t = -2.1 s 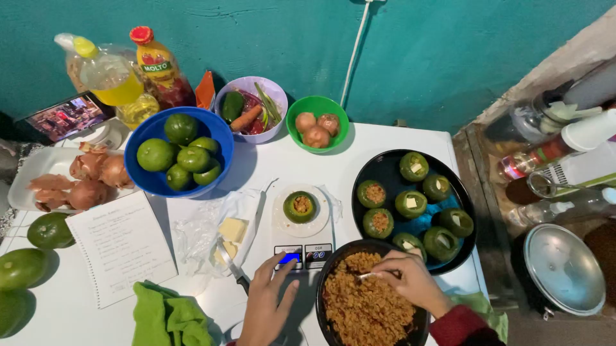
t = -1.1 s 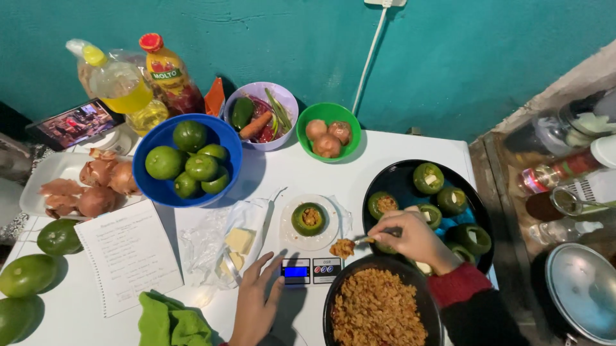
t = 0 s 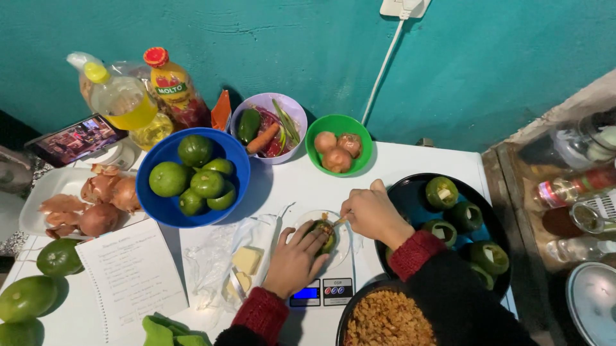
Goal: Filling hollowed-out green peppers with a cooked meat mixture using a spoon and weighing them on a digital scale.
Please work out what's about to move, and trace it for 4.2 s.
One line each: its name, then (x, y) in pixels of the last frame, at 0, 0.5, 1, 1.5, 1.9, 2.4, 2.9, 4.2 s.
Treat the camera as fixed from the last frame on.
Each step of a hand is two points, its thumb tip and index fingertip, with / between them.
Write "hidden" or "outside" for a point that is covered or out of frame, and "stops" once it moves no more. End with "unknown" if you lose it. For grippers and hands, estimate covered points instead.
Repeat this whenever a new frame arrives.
small metal spoon: (343, 220) (342, 219) (343, 240) (344, 238) (342, 238) (342, 243) (341, 250) (343, 238)
left hand: (326, 256)/(323, 234) (330, 255)/(324, 233) (321, 265)/(315, 241) (310, 256)/(308, 235) (306, 256)/(306, 237) (306, 248)/(308, 232) (295, 249)/(303, 229) (317, 266)/(308, 243)
right hand: (349, 219)/(345, 220) (356, 218)/(352, 221) (364, 248)/(352, 241) (363, 249)/(350, 237) (358, 250)/(347, 236) (358, 254)/(346, 243) (358, 259)/(350, 250) (350, 240)/(347, 237)

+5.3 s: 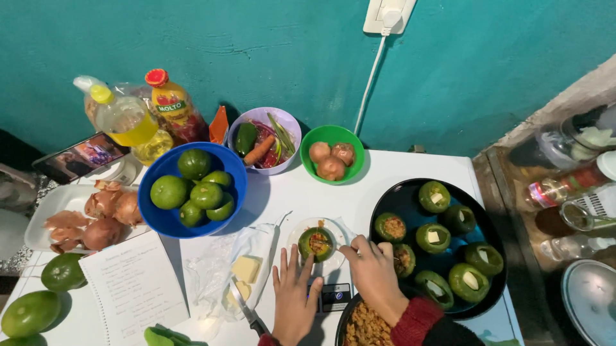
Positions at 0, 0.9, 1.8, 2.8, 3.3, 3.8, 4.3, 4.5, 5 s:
small metal spoon: (340, 249) (339, 247) (338, 244) (344, 239) (357, 222) (351, 222) (359, 219) (342, 239) (333, 250)
left hand: (320, 277)/(310, 254) (319, 280)/(310, 258) (318, 281)/(310, 259) (316, 273)/(307, 246) (300, 230)/(305, 211) (312, 223)/(313, 197) (312, 220)/(321, 194) (301, 245)/(308, 219) (292, 269)/(296, 242)
right hand: (354, 261)/(342, 252) (350, 257)/(343, 244) (355, 254)/(343, 241) (355, 246)/(350, 240) (360, 223)/(357, 221) (354, 222)/(352, 223) (363, 224)/(359, 217) (353, 243)/(349, 240) (351, 259)/(338, 249)

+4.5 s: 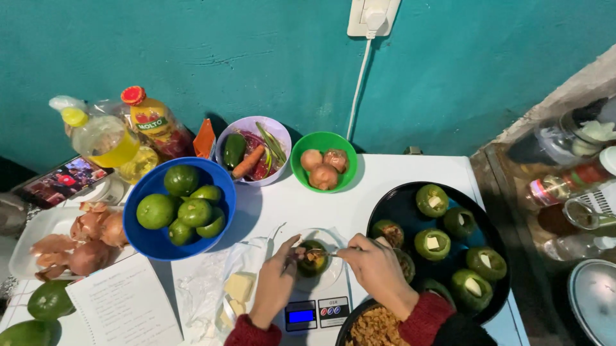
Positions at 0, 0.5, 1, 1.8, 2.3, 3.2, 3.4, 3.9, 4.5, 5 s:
small metal spoon: (334, 255) (325, 267) (327, 264) (420, 319) (398, 322) (415, 334) (416, 338) (416, 342) (383, 310) (332, 254)
left hand: (291, 263)/(298, 234) (284, 288)/(287, 259) (286, 294)/(285, 263) (307, 343)/(310, 307) outside/(320, 324) outside/(309, 343) outside/(279, 339) outside/(266, 338) (262, 344)/(262, 316) (276, 298)/(276, 274)
right hand: (346, 259)/(341, 256) (343, 276)/(330, 266) (345, 274)/(331, 264) (429, 337)/(413, 314) (394, 329)/(387, 321) (415, 339)/(412, 329) (415, 342)/(412, 333) outside/(413, 338) (388, 314)/(386, 307) (338, 255)/(335, 250)

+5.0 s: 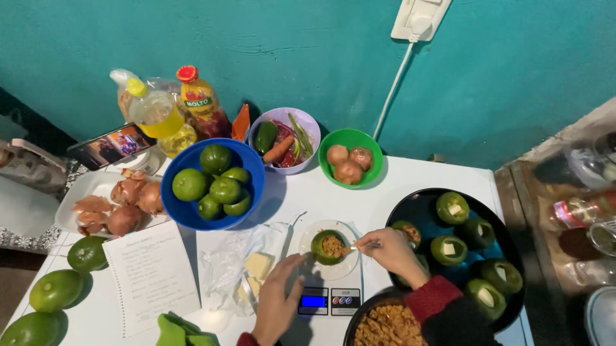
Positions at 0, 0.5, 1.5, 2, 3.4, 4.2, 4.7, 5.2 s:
small metal spoon: (354, 247) (352, 241) (352, 235) (353, 238) (352, 249) (346, 258) (348, 254) (344, 252)
left hand: (300, 279)/(302, 257) (342, 262)/(344, 241) (341, 267)/(340, 244) (348, 273)/(340, 242) (332, 270)/(324, 241) (328, 274)/(317, 245) (329, 271)/(318, 244) (321, 265)/(318, 248)
right hand: (361, 248)/(358, 243) (357, 240)/(355, 237) (360, 231)/(357, 235) (365, 240)/(361, 240) (366, 263)/(356, 248) (359, 274)/(347, 259) (362, 269)/(351, 254) (356, 269)/(345, 254)

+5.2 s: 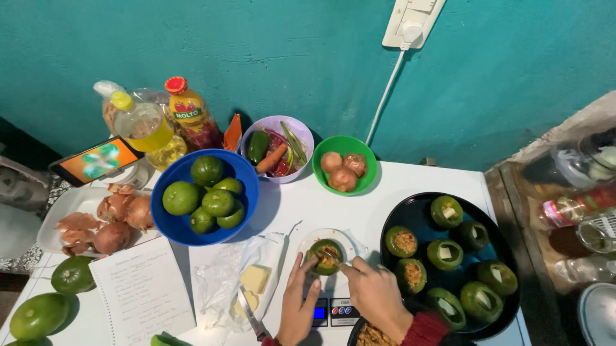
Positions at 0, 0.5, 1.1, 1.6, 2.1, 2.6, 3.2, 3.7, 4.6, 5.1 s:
small metal spoon: (341, 263) (340, 266) (345, 262) (345, 259) (344, 255) (345, 260) (345, 261) (342, 255) (345, 262) (414, 277)
left hand: (318, 277)/(314, 260) (315, 276)/(307, 256) (313, 276)/(305, 255) (314, 278)/(305, 256) (314, 279)/(306, 259) (315, 279)/(308, 259) (315, 278)/(309, 260) (316, 281)/(309, 260) (317, 282)/(310, 263) (304, 305)/(299, 278)
right hand: (354, 280)/(342, 265) (354, 282)/(343, 271) (358, 278)/(348, 266) (357, 275)/(347, 263) (359, 271)/(348, 259) (364, 273)/(349, 266) (352, 268)/(344, 258) (349, 264)/(341, 256) (360, 271)/(349, 262) (420, 292)/(416, 278)

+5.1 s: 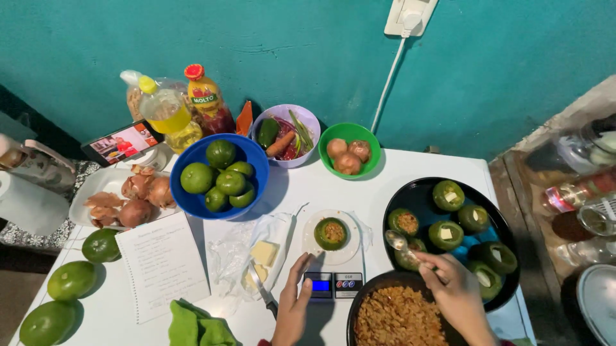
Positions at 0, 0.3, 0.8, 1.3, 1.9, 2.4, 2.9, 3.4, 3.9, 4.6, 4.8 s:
small metal spoon: (415, 255) (450, 304) (419, 320) (418, 322) (418, 314) (424, 311) (425, 309) (400, 274) (361, 229) stops
left hand: (310, 277)/(306, 254) (308, 301)/(304, 276) (311, 326)/(311, 300) (321, 335)/(325, 312) (319, 319)/(323, 300) (319, 302)/(321, 287) (316, 298)/(316, 284) (313, 303)/(314, 287) (313, 293)/(313, 277) (328, 239)/(346, 224) (326, 243)/(344, 225)
right hand: (421, 268)/(417, 257) (461, 311)/(460, 305) (423, 335)/(410, 316) (415, 325)/(406, 314) (423, 319)/(419, 312) (429, 316)/(423, 311) (429, 309)/(424, 305) (409, 276)/(403, 269) (366, 230)/(362, 227) (365, 225)/(357, 227) (365, 226)/(356, 228)

